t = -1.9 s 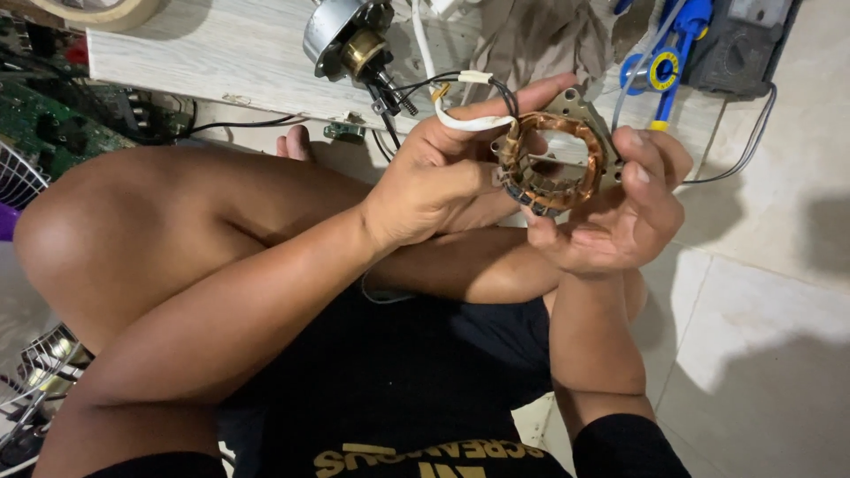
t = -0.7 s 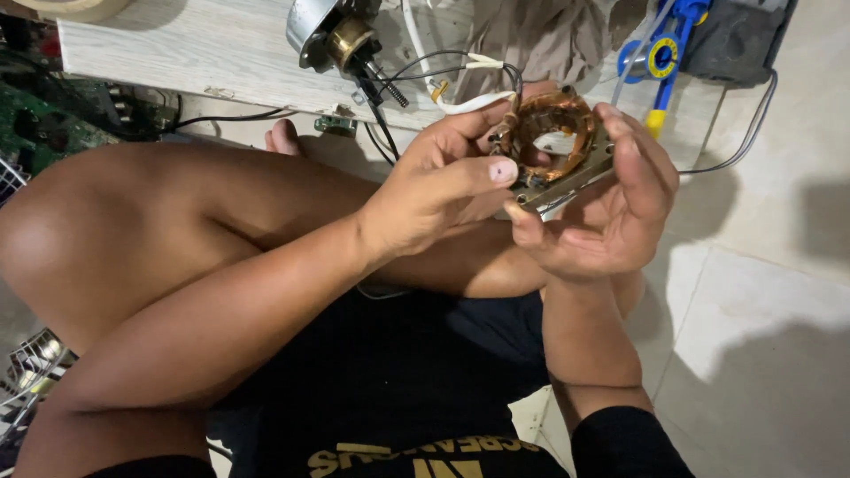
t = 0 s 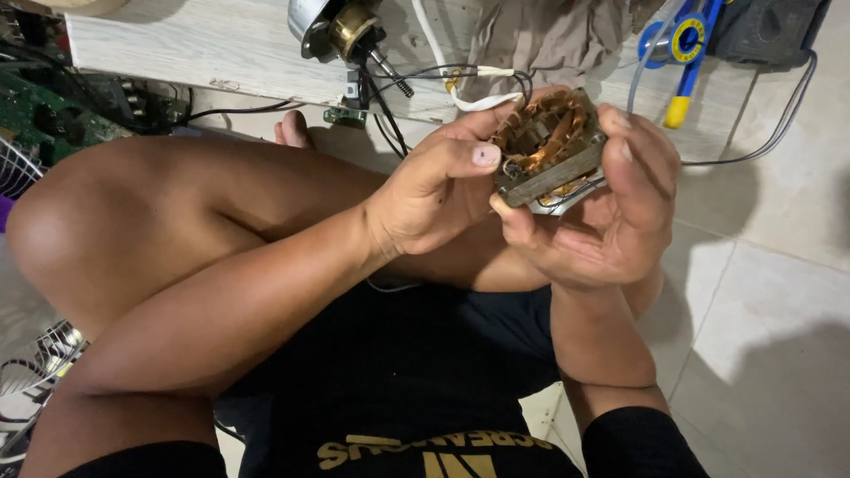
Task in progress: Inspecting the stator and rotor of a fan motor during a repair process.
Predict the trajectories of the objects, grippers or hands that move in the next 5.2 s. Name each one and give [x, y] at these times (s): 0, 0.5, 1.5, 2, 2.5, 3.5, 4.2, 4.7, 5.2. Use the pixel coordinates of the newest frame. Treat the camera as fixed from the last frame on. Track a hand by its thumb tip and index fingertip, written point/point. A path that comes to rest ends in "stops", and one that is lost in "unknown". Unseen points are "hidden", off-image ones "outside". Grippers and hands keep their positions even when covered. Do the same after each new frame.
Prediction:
copper-wound fan motor stator: [549, 143] [558, 148] [549, 145] [550, 141] [559, 136] [565, 129] [569, 132] stops
left hand: [490, 163]/[555, 104] [510, 180]/[554, 106] [515, 208]/[553, 84] [527, 205]/[547, 78] [529, 202]/[533, 89] [526, 169]/[506, 92] [516, 159]/[509, 120] [514, 162]/[508, 116] [508, 153]/[512, 101]
right hand: [500, 203]/[617, 148] [518, 226]/[631, 163] [510, 200]/[600, 167] [521, 207]/[602, 156] [554, 198]/[623, 120] [617, 162]/[586, 98] [629, 155]/[584, 106] [617, 169]/[607, 117] [603, 183]/[616, 123]

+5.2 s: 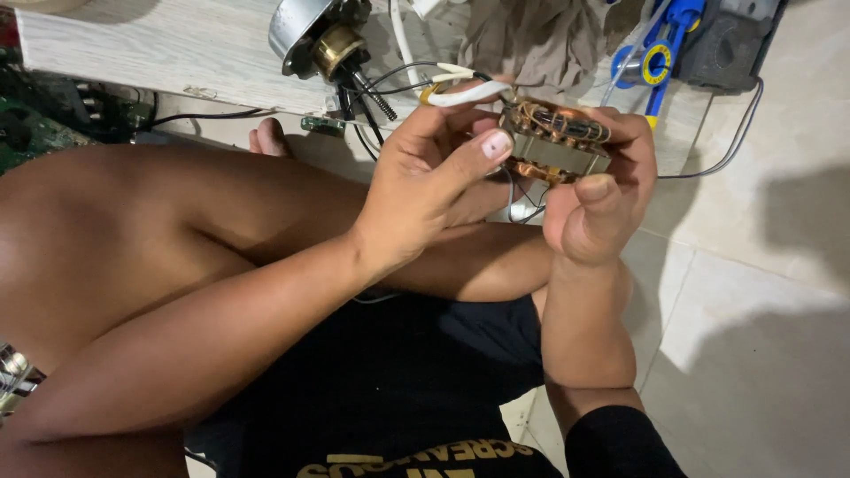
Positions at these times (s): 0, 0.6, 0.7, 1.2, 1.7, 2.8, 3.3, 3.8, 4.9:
copper-wound fan motor stator: [556, 139] [564, 145] [561, 145] [551, 143] [549, 138] [550, 130] [551, 132] [550, 121] [523, 125]
left hand: [496, 154]/[499, 103] [494, 150]/[514, 93] [493, 149]/[514, 92] [486, 145]/[508, 90] [483, 140]/[507, 89] [499, 96]/[507, 139] [498, 106]/[508, 137] [492, 114]/[513, 119] [455, 119]/[536, 57]
right hand: [590, 182]/[600, 124] [588, 192]/[616, 131] [584, 193]/[615, 133] [565, 190]/[610, 135] [562, 181]/[606, 130] [614, 129]/[596, 141] [617, 146]/[605, 144] [589, 146]/[603, 110] [514, 186]/[587, 165]

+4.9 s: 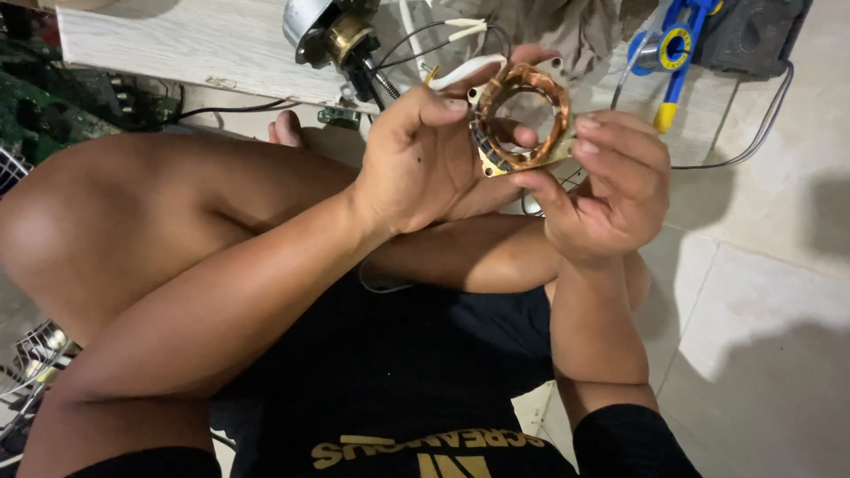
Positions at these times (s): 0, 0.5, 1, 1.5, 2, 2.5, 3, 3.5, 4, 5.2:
copper-wound fan motor stator: [521, 117] [526, 128] [523, 126] [529, 122] [526, 132] [531, 129] [530, 95] [502, 104] [547, 96] [527, 75]
grey power cord with plug: [620, 88] [620, 88] [620, 88] [620, 88] [620, 88] [620, 88] [620, 88] [620, 88] [620, 88] [414, 276]
left hand: [456, 112]/[533, 54] [467, 153]/[542, 62] [479, 146]/[539, 62] [475, 169]/[527, 62] [471, 180]/[545, 76] [472, 176]/[545, 76] [486, 157]/[514, 37] [492, 159]/[484, 30] [522, 184]/[502, 65] [451, 248]/[450, 227]
right hand: [514, 176]/[581, 153] [525, 183]/[579, 185] [524, 179]/[579, 180] [538, 167]/[593, 161] [545, 175]/[594, 180] [550, 174]/[603, 175] [542, 143]/[622, 104] [477, 162]/[569, 55] [508, 121]/[579, 55] [542, 100]/[584, 55]

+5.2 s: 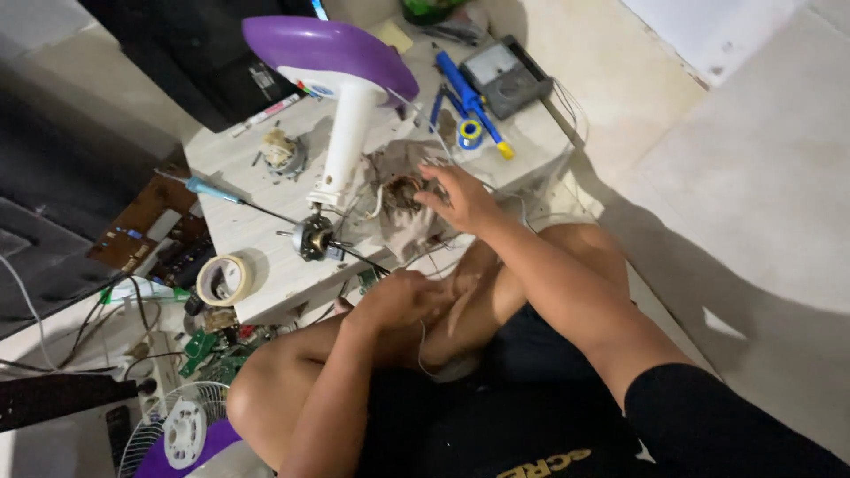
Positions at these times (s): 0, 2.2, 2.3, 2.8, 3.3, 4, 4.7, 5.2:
grey power cord with plug: [425, 332] [407, 270] [399, 274] [402, 153] stops
left hand: [434, 301]/[432, 291] [393, 250]/[396, 239] [403, 250]/[403, 234] [404, 233]/[382, 207] [396, 232]/[397, 218] [398, 234]/[395, 214] [395, 234]/[391, 216] [394, 235]/[390, 223]

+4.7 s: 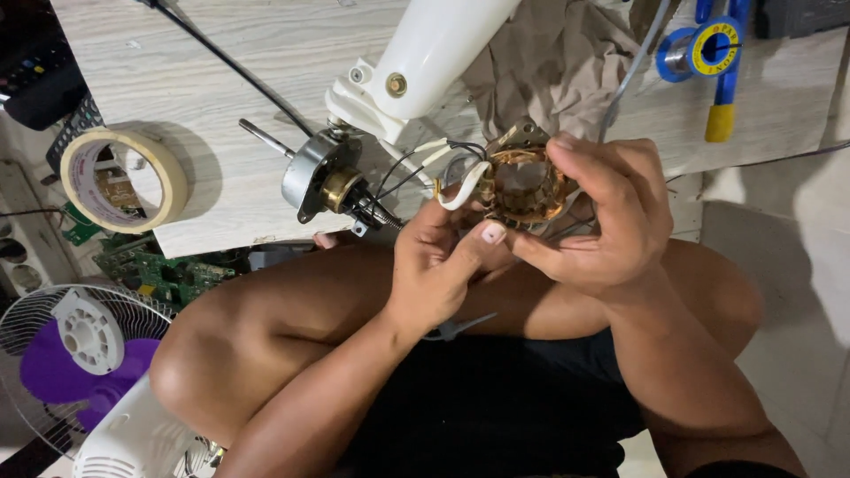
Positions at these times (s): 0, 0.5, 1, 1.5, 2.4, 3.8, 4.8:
copper-wound fan motor stator: [523, 179] [525, 181] [521, 187] [514, 188] [518, 180] [512, 176] [508, 207]
left hand: [491, 235]/[488, 193] [489, 238]/[485, 209] [487, 241]/[480, 197] [489, 240]/[477, 202] [484, 231]/[489, 214] [489, 239]/[491, 214] [475, 239]/[483, 223]
right hand: [502, 210]/[555, 148] [509, 212]/[561, 140] [498, 221]/[556, 154] [492, 226]/[546, 146] [512, 238]/[538, 133] [525, 227]/[529, 136] [480, 279]/[550, 181]

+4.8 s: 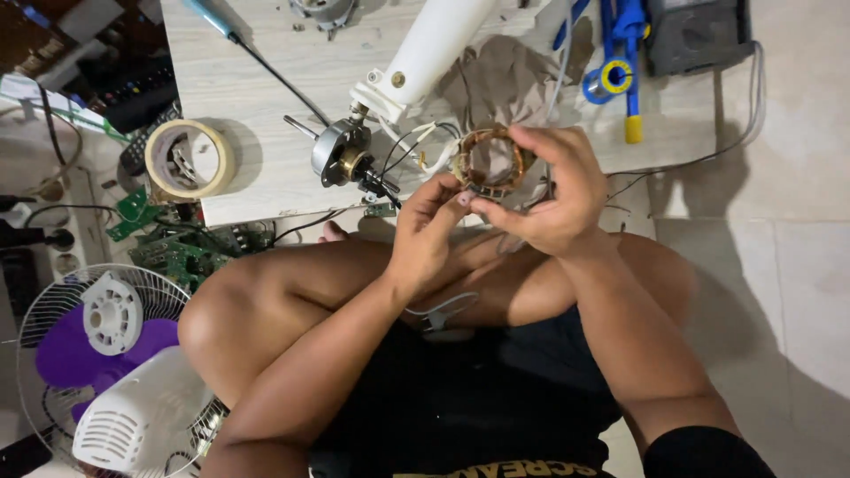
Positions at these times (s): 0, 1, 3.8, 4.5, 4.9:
copper-wound fan motor stator: [491, 161] [503, 159] [369, 138] [280, 133] [306, 137]
grey power cord with plug: [511, 242] [482, 258] hidden [545, 183] [546, 202]
left hand: [467, 196]/[474, 187] [484, 267]/[484, 237] [399, 182]/[345, 120] [309, 138]/[285, 122] [347, 145]/[289, 116]
right hand: [469, 203]/[517, 127] [488, 187]/[536, 129] [512, 110]/[514, 100] [563, 151]/[554, 110] [545, 162]/[549, 121]

